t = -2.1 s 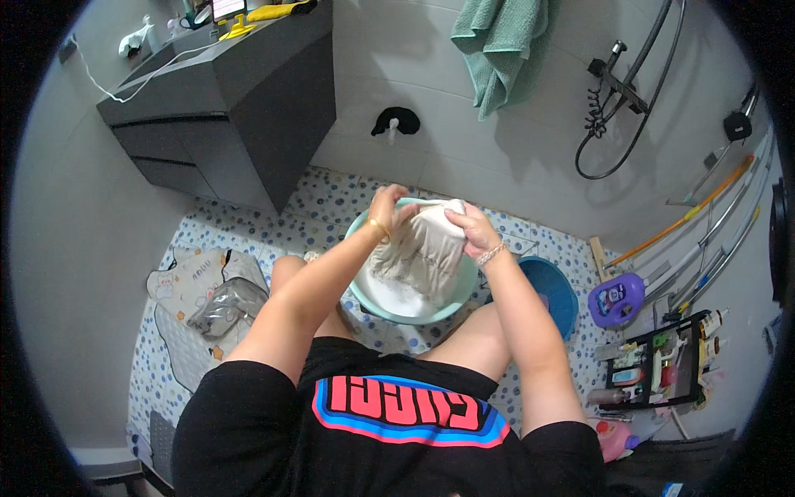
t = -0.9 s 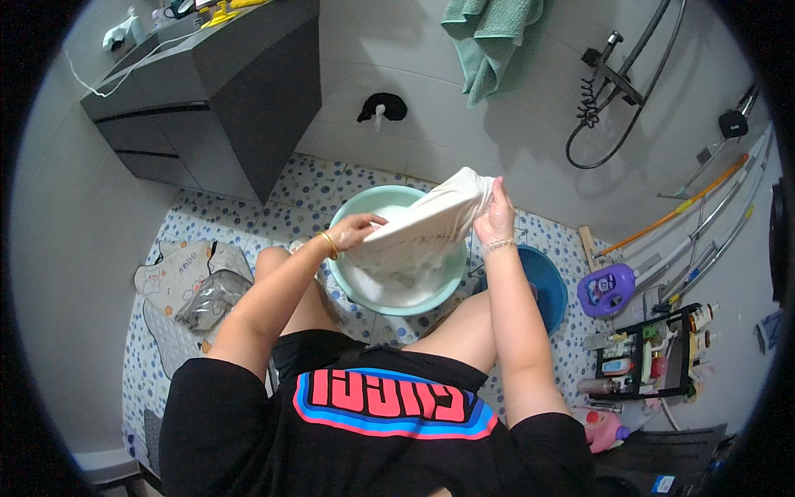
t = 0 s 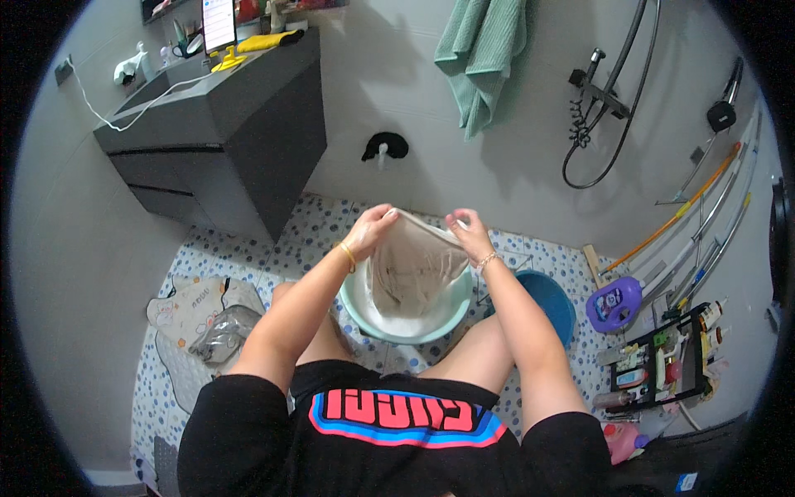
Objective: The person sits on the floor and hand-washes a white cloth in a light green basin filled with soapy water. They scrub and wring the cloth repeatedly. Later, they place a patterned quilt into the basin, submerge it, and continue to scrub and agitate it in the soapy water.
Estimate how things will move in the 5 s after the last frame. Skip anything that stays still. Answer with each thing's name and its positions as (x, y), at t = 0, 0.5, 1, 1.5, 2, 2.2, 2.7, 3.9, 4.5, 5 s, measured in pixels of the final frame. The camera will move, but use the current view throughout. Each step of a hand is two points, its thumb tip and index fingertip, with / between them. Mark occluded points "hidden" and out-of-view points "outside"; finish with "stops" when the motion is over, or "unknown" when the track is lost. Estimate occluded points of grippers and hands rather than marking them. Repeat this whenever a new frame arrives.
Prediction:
off-white wet garment: (412, 263) (412, 266) (397, 298) (396, 296) (411, 267) (411, 261) (388, 255) (395, 262) (403, 291) (407, 273)
left hand: (398, 211)/(399, 219) (386, 266)/(386, 254) (391, 248)/(406, 257) (401, 248)/(411, 254) (400, 268)/(388, 266) (389, 230)/(400, 236) (381, 241)/(392, 249) (375, 223)/(377, 226) (400, 246)/(409, 252) (406, 241)/(407, 251)
right hand: (447, 217)/(455, 213) (442, 225)/(443, 221) (401, 247)/(405, 251) (401, 249)/(404, 252) (444, 231)/(443, 226) (446, 233)/(444, 232) (376, 256)/(379, 261) (417, 258)/(423, 251) (400, 240)/(403, 246) (414, 237)/(412, 241)

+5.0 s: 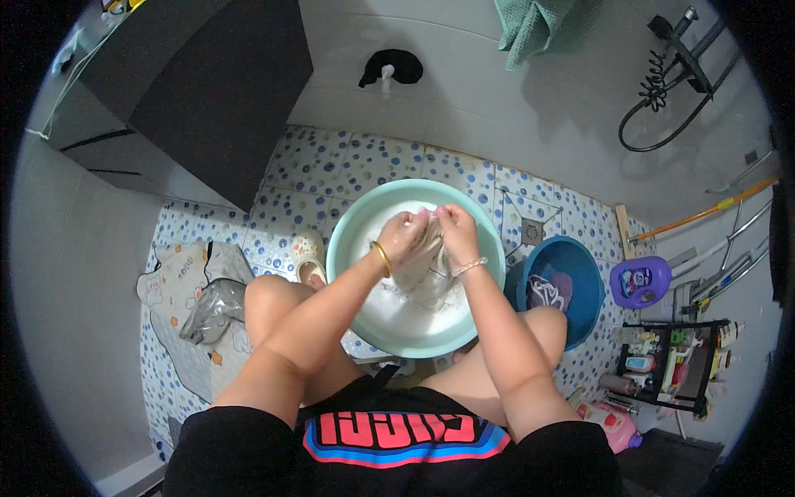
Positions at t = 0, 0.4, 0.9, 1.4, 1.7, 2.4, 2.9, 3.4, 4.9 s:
off-white wet garment: (425, 261) (405, 247) (418, 271) (415, 260) (433, 257) (407, 275) (414, 272) (420, 257) (415, 247)
left hand: (426, 219)/(427, 228) (380, 199)/(400, 202) (409, 213)/(423, 223) (405, 202)/(422, 218) (411, 251)/(408, 214) (407, 218)/(413, 221) (409, 223)/(423, 239) (404, 207)/(400, 211) (421, 227)/(423, 221)
right hand: (438, 208)/(434, 212) (428, 257)/(428, 249) (413, 222)/(420, 221) (425, 216)/(429, 222) (464, 222)/(457, 215) (406, 251)/(412, 241) (416, 222)/(420, 234) (434, 217)/(433, 224) (412, 239)/(422, 228)

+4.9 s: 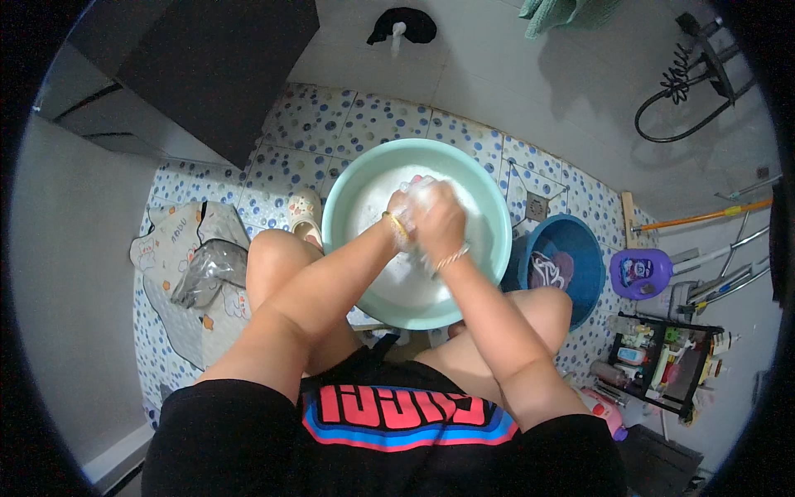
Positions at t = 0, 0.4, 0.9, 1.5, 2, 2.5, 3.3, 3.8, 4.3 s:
off-white wet garment: (417, 211) (427, 228) (422, 221) (456, 214) (450, 209) (414, 219) (416, 200) (424, 225) (425, 212)
left hand: (425, 191)/(427, 184) (420, 180)/(436, 191) (422, 166)/(433, 188) (433, 199)/(431, 198) (403, 147)/(412, 147) (389, 132)/(408, 142) (412, 177)/(417, 193) (420, 193)/(415, 197) (409, 169)/(425, 177)
right hand: (415, 203)/(426, 191) (430, 191)/(441, 187) (436, 209)/(437, 191) (504, 188)/(479, 172) (508, 190)/(492, 181) (441, 231)/(432, 220) (404, 197)/(410, 205) (441, 200)/(449, 205) (440, 203)/(437, 182)

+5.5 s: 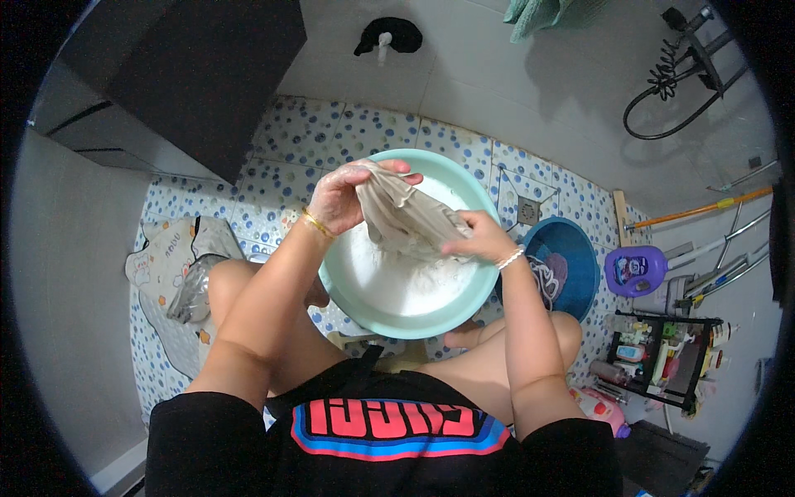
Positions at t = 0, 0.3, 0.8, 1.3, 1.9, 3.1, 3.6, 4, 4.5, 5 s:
off-white wet garment: (409, 219) (415, 205) (400, 257) (437, 229) (412, 217) (415, 237) (413, 236) (433, 224) (416, 229) (401, 258)
left hand: (366, 171)/(401, 166) (364, 150)/(399, 151) (403, 186)/(414, 198) (426, 217)/(415, 200) (375, 150)/(391, 161) (421, 201)/(433, 211) (399, 198)/(422, 202) (400, 190)/(403, 181) (369, 182)/(391, 192) (398, 202)/(417, 212)
right hand: (449, 235)/(446, 222) (469, 193)/(469, 179) (395, 202)/(407, 213) (470, 179)/(449, 183) (463, 237)/(462, 225) (424, 184)/(425, 198) (427, 265)/(423, 237) (490, 201)/(490, 184) (459, 222)/(453, 208) (396, 209)/(407, 211)

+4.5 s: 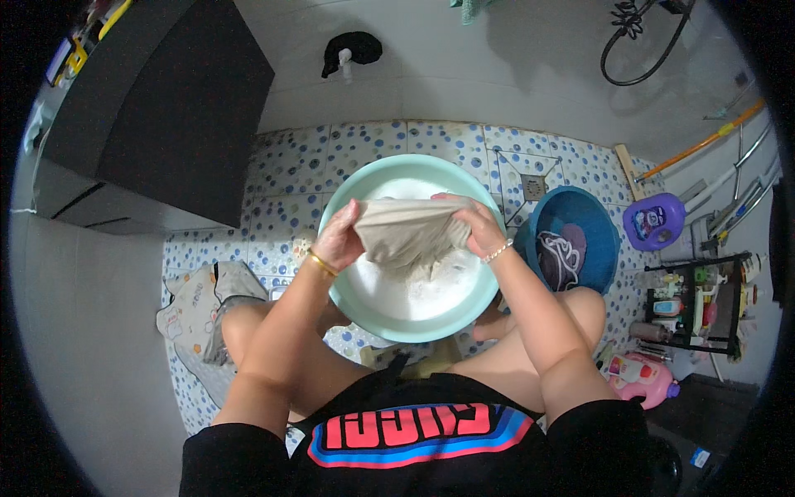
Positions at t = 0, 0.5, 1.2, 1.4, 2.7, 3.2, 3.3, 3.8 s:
off-white wet garment: (412, 234) (406, 264) (403, 253) (402, 256) (413, 257) (416, 222) (418, 219) (401, 248)
left hand: (355, 200)/(380, 203) (393, 210)/(413, 216) (397, 253)/(393, 222) (402, 239)/(391, 225) (398, 261)/(393, 245) (394, 211)/(412, 214) (398, 211)/(415, 217) (385, 267)/(374, 222)
right hand: (453, 217)/(446, 204) (389, 219)/(402, 218) (421, 253)/(415, 235) (415, 239)/(416, 223) (427, 264)/(428, 244) (386, 235)/(393, 230) (392, 224)/(400, 224) (418, 263)/(421, 226)

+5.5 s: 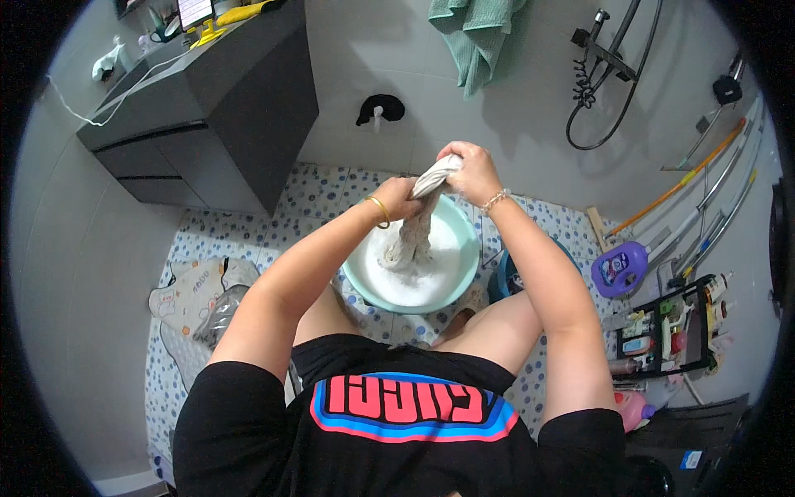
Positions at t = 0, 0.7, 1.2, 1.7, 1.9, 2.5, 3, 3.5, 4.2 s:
off-white wet garment: (417, 216) (425, 192) (431, 190) (424, 206) (432, 198) (445, 196) (427, 213) (450, 179) (443, 168)
left hand: (421, 205)/(418, 192) (416, 162)/(413, 159) (382, 212)/(372, 204) (419, 164)/(420, 158) (443, 156)/(441, 148) (384, 208)/(375, 200) (385, 171)/(380, 172) (456, 116)/(462, 115) (476, 81)/(485, 71)
right hand: (447, 172)/(445, 159) (466, 128)/(460, 121) (471, 98)/(466, 94) (451, 168)/(441, 166) (448, 160)/(449, 154) (525, 82)/(517, 85) (490, 203)/(494, 184) (464, 99)/(470, 95) (438, 127)/(437, 119)

